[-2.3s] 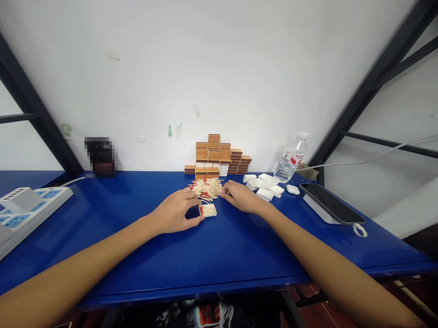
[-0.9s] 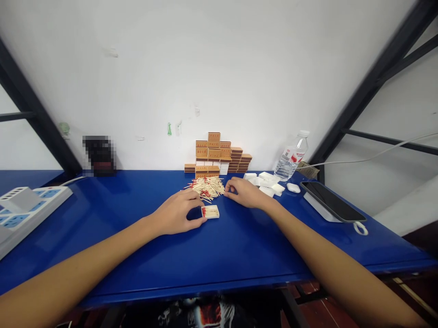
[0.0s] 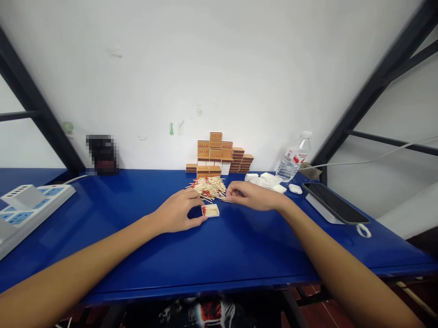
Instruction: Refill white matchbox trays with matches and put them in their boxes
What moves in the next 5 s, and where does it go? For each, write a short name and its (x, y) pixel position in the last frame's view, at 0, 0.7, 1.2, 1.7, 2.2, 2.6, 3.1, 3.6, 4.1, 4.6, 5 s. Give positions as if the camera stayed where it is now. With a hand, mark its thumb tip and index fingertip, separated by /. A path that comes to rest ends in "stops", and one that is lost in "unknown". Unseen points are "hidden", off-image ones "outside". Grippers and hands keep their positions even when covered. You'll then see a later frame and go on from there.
red-tipped wooden match: (222, 200) (211, 209) hidden hidden hidden hidden hidden hidden hidden hidden hidden
right hand: (227, 198)/(230, 202) (216, 209)/(217, 212) (233, 193)/(236, 195) (226, 202)/(229, 204) (222, 195)/(224, 198) (232, 194)/(234, 196) (226, 194)/(230, 197) (227, 194)/(231, 199) (215, 208)/(218, 210) (214, 209)/(216, 210) (216, 210)/(213, 211)

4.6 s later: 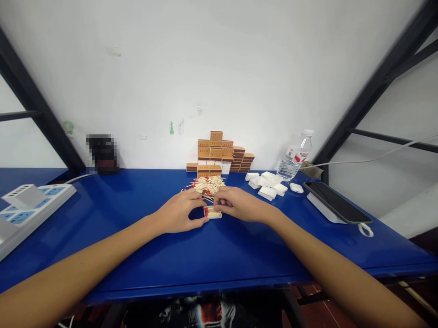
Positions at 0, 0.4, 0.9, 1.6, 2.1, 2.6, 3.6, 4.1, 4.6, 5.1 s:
white matchbox tray: (213, 212) (213, 213) (213, 212) (214, 213) (211, 205) (208, 195) (206, 187) (201, 185) hidden hidden
orange-brown matchbox sleeve: (239, 149) (239, 149) (239, 149) (239, 149) (238, 148) (239, 147) (220, 183) (207, 183) (205, 195) (174, 168)
left hand: (208, 219)/(208, 210) (208, 220)/(208, 210) (208, 219)/(208, 210) (210, 221)/(210, 212) (208, 213)/(208, 203) (205, 203)/(202, 196) (202, 195)/(202, 185) (201, 192)/(200, 179) (209, 206)/(207, 190) (173, 172)/(169, 170)
right hand: (215, 208)/(217, 209) (217, 209)/(214, 211) (217, 207)/(215, 208) (258, 166)/(258, 168) (242, 146)/(246, 151) (240, 143)/(245, 146) (223, 178)/(231, 185) (214, 182)/(206, 180) (208, 192)/(198, 191) (233, 169)/(233, 181)

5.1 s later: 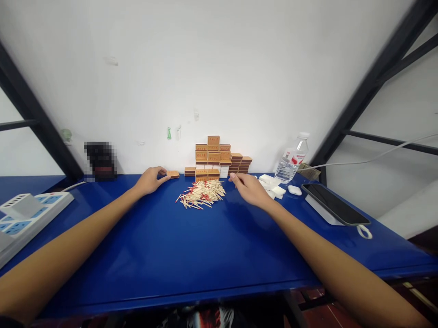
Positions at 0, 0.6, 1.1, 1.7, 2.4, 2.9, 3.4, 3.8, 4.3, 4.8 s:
white matchbox tray: hidden hidden hidden hidden (266, 179) (264, 178) (212, 216) (205, 220) (203, 217) (204, 215)
left hand: (171, 178)/(167, 176) (173, 174)/(171, 173) (177, 190)/(175, 192) (182, 197)/(179, 198) (183, 198)/(180, 199) (183, 198)/(181, 199) (194, 221)/(190, 212) (201, 229)/(202, 212) (200, 223)/(197, 216) (199, 223)/(200, 213)
right hand: (231, 174)/(231, 185) (247, 170)/(248, 176) (251, 165)/(254, 167) (251, 155)/(256, 162) (254, 155)/(256, 163) (261, 182)/(271, 180) (213, 221)/(215, 215) (213, 201)/(216, 200) (211, 201)/(213, 204) (213, 198)/(221, 203)

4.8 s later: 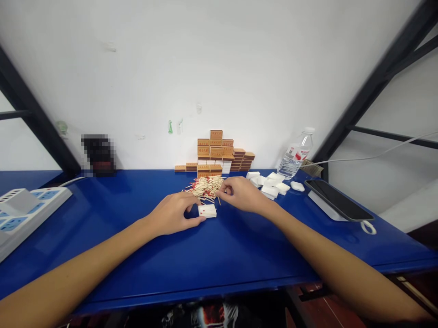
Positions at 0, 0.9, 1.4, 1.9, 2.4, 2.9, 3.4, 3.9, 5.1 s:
small bunch of red-tipped matches: hidden (215, 186) (210, 190) (213, 188) (206, 203) (206, 207) (205, 208) (204, 208) hidden
left hand: (203, 219)/(203, 208) (203, 219)/(201, 211) (204, 220)/(203, 210) (203, 215)/(198, 209) (202, 215)/(197, 210) (203, 215)/(196, 211) (204, 218)/(198, 211) (196, 215)/(191, 213) (199, 211)/(201, 212)
right hand: (216, 193)/(224, 198) (219, 193)/(215, 190) (214, 194)/(212, 193) (216, 192)/(215, 192) (207, 208)/(208, 206) (215, 209)/(217, 211) (211, 209)/(210, 211) (215, 209)/(214, 211) (208, 207)/(204, 207)

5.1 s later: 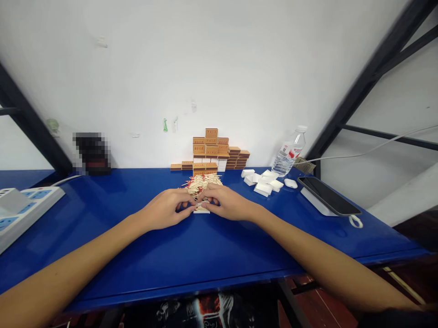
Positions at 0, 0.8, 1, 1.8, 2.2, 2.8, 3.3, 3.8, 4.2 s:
left hand: (194, 209)/(196, 209) (199, 207)/(197, 209) (200, 219)/(196, 207) (196, 215)/(196, 210) (196, 216)/(198, 208) stops
right hand: (203, 205)/(199, 205) (199, 208)/(204, 211) (202, 208)/(203, 209) (202, 212)/(203, 214) (205, 210)/(203, 212) (205, 210)/(205, 211) (216, 198)/(215, 197) (206, 203)/(209, 205) (224, 185)/(225, 188)

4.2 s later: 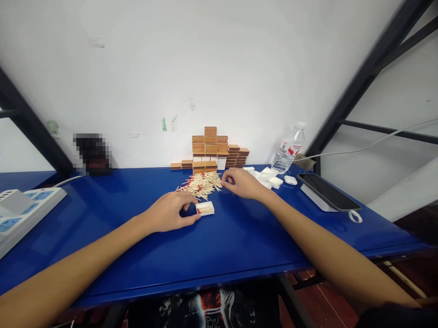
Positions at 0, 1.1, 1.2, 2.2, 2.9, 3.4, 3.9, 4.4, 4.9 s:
small bunch of red-tipped matches: hidden (224, 186) (225, 183) (203, 204) (203, 205) hidden hidden hidden hidden
right hand: (224, 183)/(225, 185) (229, 187)/(233, 190) (229, 185)/(235, 188) (210, 205)/(212, 207) (204, 205)/(207, 207) (206, 205)/(207, 206) (213, 195)/(216, 196) (206, 203)/(209, 205) (206, 203)/(209, 206)

